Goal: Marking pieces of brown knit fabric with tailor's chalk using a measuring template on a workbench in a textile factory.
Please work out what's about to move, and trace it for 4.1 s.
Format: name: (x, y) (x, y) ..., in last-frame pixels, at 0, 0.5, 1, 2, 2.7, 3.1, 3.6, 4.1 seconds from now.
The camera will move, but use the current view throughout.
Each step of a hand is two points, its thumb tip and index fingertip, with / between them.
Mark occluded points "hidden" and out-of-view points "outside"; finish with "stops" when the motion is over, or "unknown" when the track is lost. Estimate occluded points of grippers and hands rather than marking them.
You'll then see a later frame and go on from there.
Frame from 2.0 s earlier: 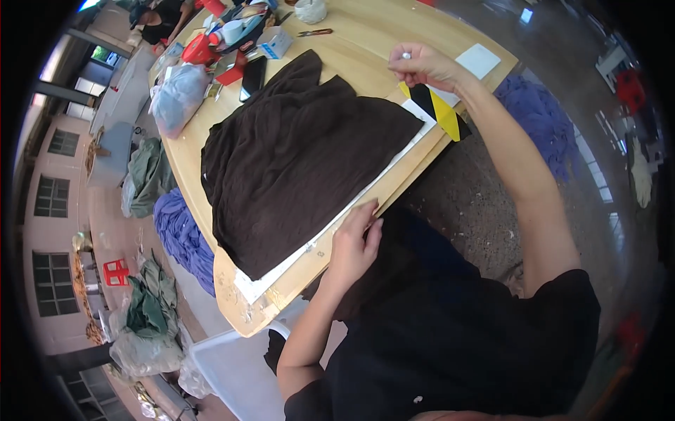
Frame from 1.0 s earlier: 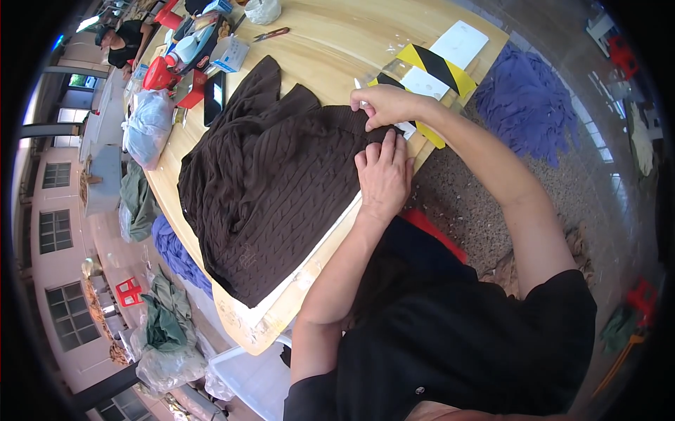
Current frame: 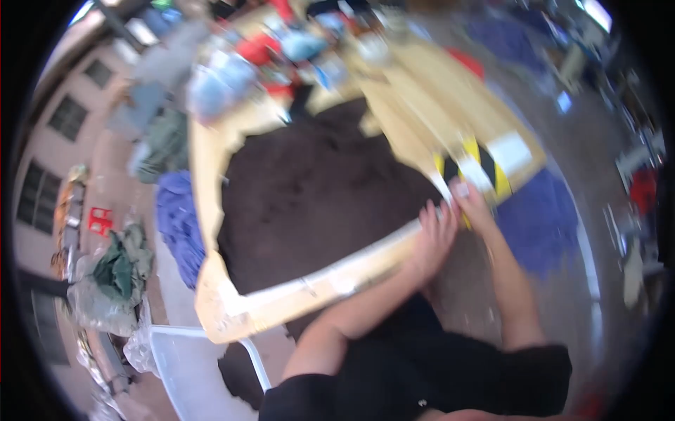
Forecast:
white chalk pencil: (457, 183) (459, 180) (459, 184) (458, 191) (444, 199) (414, 222) (387, 239) (348, 255)

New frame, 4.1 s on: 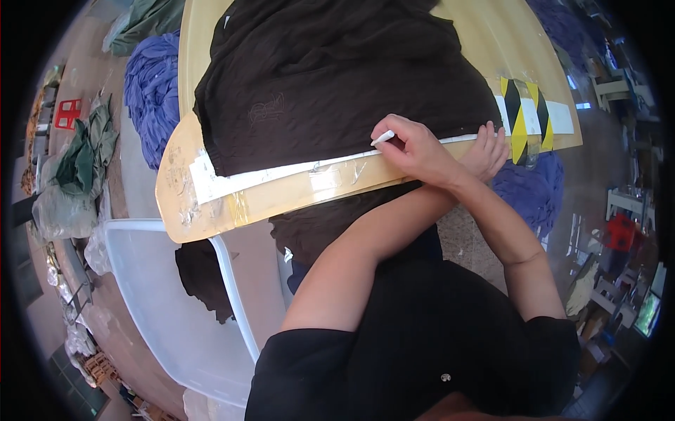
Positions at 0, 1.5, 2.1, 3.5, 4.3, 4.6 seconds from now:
white chalk pencil: (383, 138) (271, 156) (533, 195) (415, 246) (534, 75) (465, 200)
brown knit fabric piece: (337, 84) (337, 84) (342, 63) hidden hidden hidden
brown knit fabric piece: (322, 226) (322, 226) hidden (356, 240) (349, 167) (371, 244)
left hand: (497, 162)/(505, 142) (502, 162)/(507, 139) (290, 49)/outside (340, 272)/(329, 231) (248, 212)/(271, 179) (301, 310)/(333, 266)
right hand: (379, 144)/(379, 136) (270, 162)/(268, 159) (527, 191)/(527, 197) (401, 279)/(405, 267) (518, 93)/(521, 69) (453, 234)/(449, 214)

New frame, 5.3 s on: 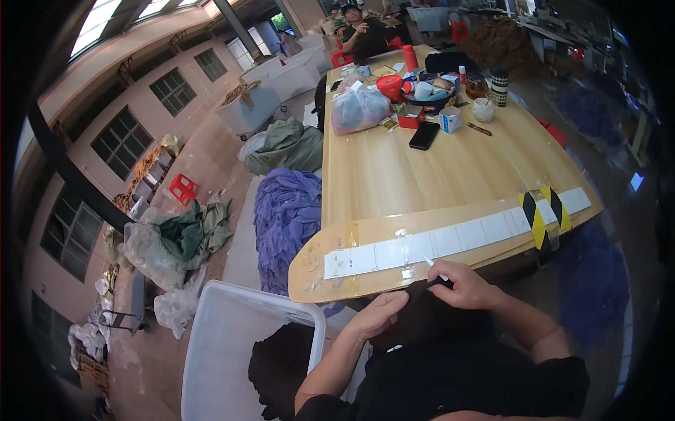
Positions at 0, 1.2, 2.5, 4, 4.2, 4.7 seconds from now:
white chalk pencil: (436, 268) (457, 238) (537, 206) (534, 206) (531, 210) (521, 218)
brown knit fabric piece: (424, 316) (397, 307) (424, 292) (411, 287) stops
left hand: (404, 294)/(414, 300) (298, 277)/(311, 259) (339, 276)/(341, 273) (516, 253)/(516, 232) stops
right hand: (432, 292)/(431, 283) (467, 288)/(466, 269) (529, 212)/(529, 208) (534, 205)/(528, 202) (532, 209)/(527, 208) (519, 223)/(518, 220)

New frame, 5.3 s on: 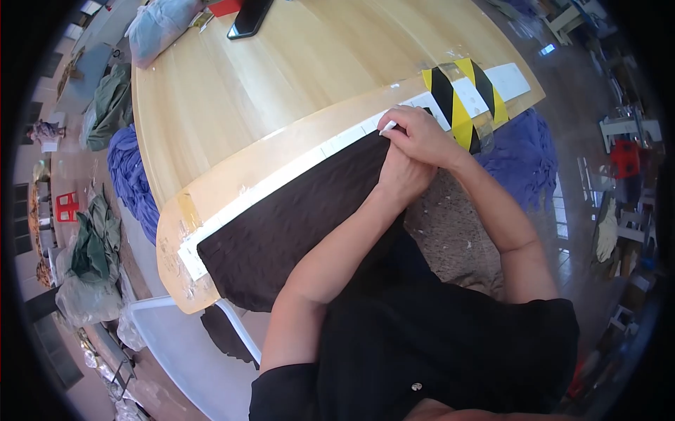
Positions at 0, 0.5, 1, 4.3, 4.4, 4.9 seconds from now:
white chalk pencil: (387, 128) (342, 146) (296, 171) (401, 176) (376, 179) (288, 243)
brown knit fabric piece: (295, 216) (295, 216) (295, 216) (295, 216) (295, 216) (310, 221)
left hand: (434, 160)/(431, 140) (441, 159)/(433, 125) (447, 156)/(437, 125) unknown
right hand: (387, 132)/(388, 127) (340, 154)/(349, 148) (294, 182)/(301, 174) (395, 184)/(383, 174) (370, 197)/(361, 183) (308, 253)/(297, 257)

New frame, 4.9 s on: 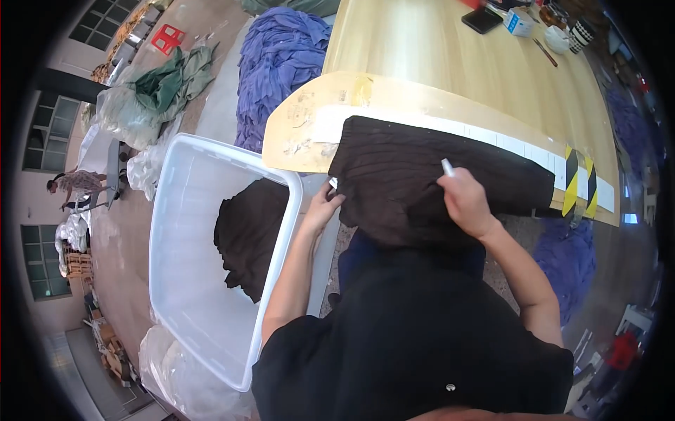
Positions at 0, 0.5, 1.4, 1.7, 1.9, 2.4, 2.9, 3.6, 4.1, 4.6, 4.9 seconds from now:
white chalk pencil: (447, 168) (467, 120) (495, 21) (529, 64) (552, 73) (552, 79) (551, 82) (556, 155) (557, 157) stops
brown knit fabric piece: (422, 184) (470, 118) (467, 156) (487, 189) (488, 182) (472, 27) (433, 61) (441, 92) (444, 91) (447, 96) (471, 107)
left hand: (341, 198)/(338, 187) (402, 181)/(406, 174) (407, 205)/(398, 212) (498, 77)/(505, 82) (511, 59)/(515, 67) unknown
right hand: (452, 188)/(448, 182) outside (482, 28)/(489, 23) (494, 98)/(513, 71) (527, 92)/(541, 79) (640, 108)/(641, 102) (548, 98)/(543, 88) (554, 178)/(549, 159) (555, 177)/(550, 159) (556, 178)/(552, 162) (559, 173)/(549, 158)

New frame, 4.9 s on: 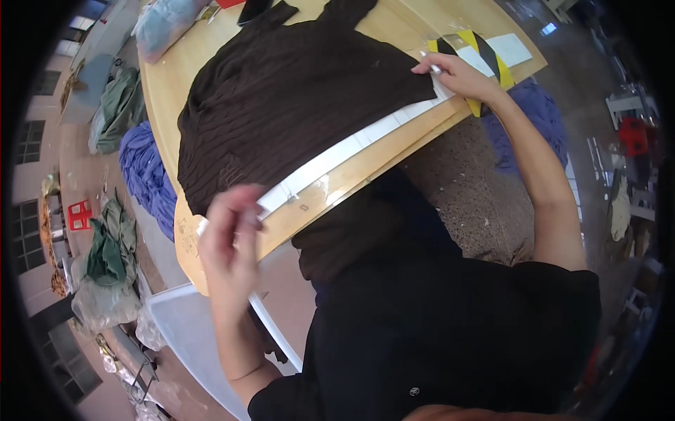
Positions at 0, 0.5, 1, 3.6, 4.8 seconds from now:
white chalk pencil: (430, 63) (423, 60) (427, 55) (284, 162) (355, 192)
brown knit fabric piece: (295, 105) (296, 101) (316, 102) (253, 136) (270, 141)
left hand: (245, 231)/(248, 214) (417, 134)/(431, 110) (438, 114)/(444, 96) (466, 122)/(460, 97) (243, 105)/(198, 85)
right hand: (439, 74)/(416, 70) (434, 71)/(417, 70) (435, 66)/(422, 64) (287, 168)/(289, 163) (375, 214)/(346, 213)

